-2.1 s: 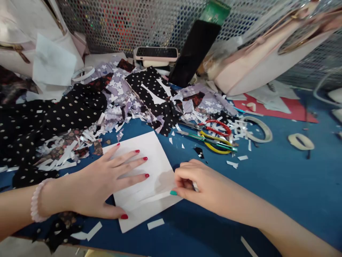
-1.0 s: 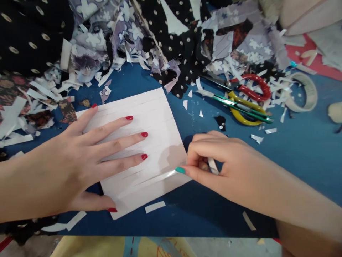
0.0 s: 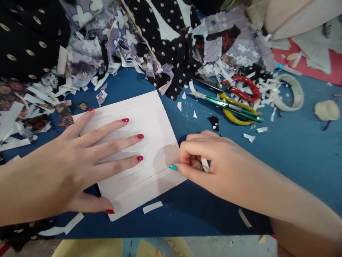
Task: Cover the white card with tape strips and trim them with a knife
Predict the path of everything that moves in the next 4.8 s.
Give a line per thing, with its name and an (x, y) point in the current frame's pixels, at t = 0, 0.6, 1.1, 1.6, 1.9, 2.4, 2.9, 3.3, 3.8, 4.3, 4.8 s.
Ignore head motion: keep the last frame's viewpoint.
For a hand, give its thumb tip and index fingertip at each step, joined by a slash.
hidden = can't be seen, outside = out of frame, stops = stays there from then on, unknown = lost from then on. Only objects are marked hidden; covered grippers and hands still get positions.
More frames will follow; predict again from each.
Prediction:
white card: (133, 153) (132, 154) (130, 154) (129, 154) (132, 154) (129, 153) (127, 154) (130, 147) hidden (117, 163) (110, 107)
thin white tape roll: (208, 165) (207, 166) (214, 167) (223, 167) (223, 167) (223, 167) (223, 167) (223, 167) (331, 205) (261, 175) hidden
left hand: (116, 211)/(135, 164) (117, 209)/(136, 163) (116, 198)/(139, 162) (114, 197)/(139, 160) (109, 190)/(137, 159) (105, 186)/(135, 157) (100, 192)/(134, 158) (106, 183)/(132, 156) unknown
right hand: (180, 160)/(192, 173) (172, 158)/(191, 171) (139, 173)/(170, 154) (130, 173)/(151, 145) (157, 158)/(175, 151) (176, 150)/(191, 153) (174, 150)/(184, 161) (174, 142)/(189, 144) unknown

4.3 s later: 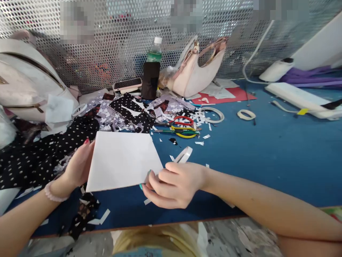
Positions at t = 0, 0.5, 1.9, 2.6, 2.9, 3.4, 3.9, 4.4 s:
white card: (124, 160) (120, 146) (125, 149) stops
thin white tape roll: (183, 157) hidden (168, 182) stops
green metallic craft knife: (177, 132) (177, 132) (177, 132) (170, 131) (169, 133) (155, 159) stops
left hand: (94, 140)/(120, 139) (102, 144)/(99, 130) (123, 176)/(135, 167) (122, 176)/(135, 167) (122, 177)/(135, 167) (122, 175)/(135, 167) (119, 173)/(135, 169) (119, 172)/(134, 169)
right hand: (146, 188)/(144, 187) (155, 156)/(141, 154) (158, 164)/(147, 166) (168, 131)/(168, 133) (167, 132)/(166, 134) (157, 158)/(165, 163) (163, 153)/(165, 163) (166, 153)/(169, 164)

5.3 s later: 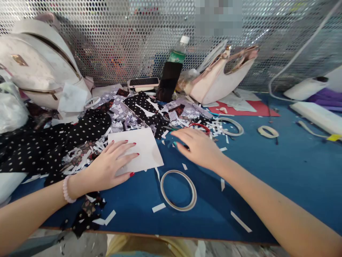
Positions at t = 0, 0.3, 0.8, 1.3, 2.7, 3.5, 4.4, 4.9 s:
white card: (135, 150) (132, 151) (143, 141) (117, 128) (128, 143) (144, 168) (151, 163) (151, 163)
thin white tape roll: (178, 191) (178, 191) (178, 191) (178, 191) (182, 196) (172, 183) (190, 180) (204, 179)
left hand: (128, 168)/(138, 156) (123, 156)/(127, 144) (118, 157)/(127, 144) (102, 138)/(119, 130) (124, 144)/(119, 132) (127, 164)/(129, 145) (135, 197)/(141, 208) (132, 204)/(145, 207)
right hand: (177, 141)/(167, 136) (163, 163)/(150, 155) (169, 144)/(168, 142) (140, 167)/(138, 171) (167, 180)/(164, 186) (168, 183)/(159, 180) (178, 166)/(180, 169) (196, 154)/(196, 159)

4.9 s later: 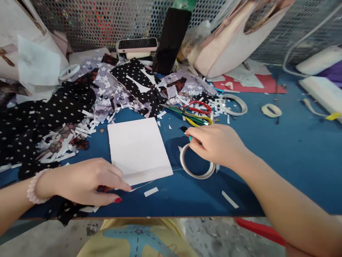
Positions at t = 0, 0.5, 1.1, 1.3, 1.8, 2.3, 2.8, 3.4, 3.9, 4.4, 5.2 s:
left hand: (121, 194)/(134, 195) (121, 196)/(140, 194) (121, 187)/(143, 181) (122, 180)/(139, 179) (124, 164)/(125, 166) (121, 170)/(127, 169) (122, 168)/(126, 171) (121, 167)/(126, 171) (121, 166)/(125, 170) (121, 169)/(126, 170) (123, 172)/(126, 171)
right hand: (192, 136)/(191, 141) (148, 179)/(144, 177) (148, 176)/(145, 177) (148, 172)/(144, 174) (132, 174)/(135, 181) (130, 172)/(130, 181) (131, 171)/(131, 181) (130, 171)/(131, 180) (131, 172)/(131, 182) (129, 171)/(131, 181) (127, 171)/(129, 179)

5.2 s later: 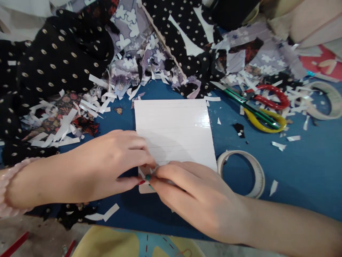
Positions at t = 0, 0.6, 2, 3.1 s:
thin white tape roll: (240, 176) (240, 176) (261, 169) hidden
left hand: (142, 174)/(149, 176) (142, 170)/(151, 172) (131, 208)/(166, 185) (126, 193)/(170, 186)
right hand: (157, 183)/(150, 185) (210, 173)/(185, 178) (243, 152)/(219, 154) (297, 180)/(270, 202)

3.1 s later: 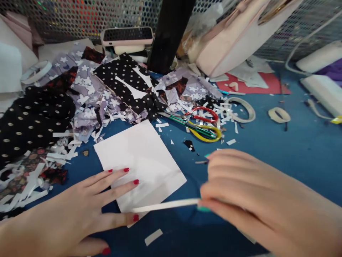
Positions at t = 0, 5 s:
right hand: (199, 198)/(206, 217) (176, 164)/(190, 181)

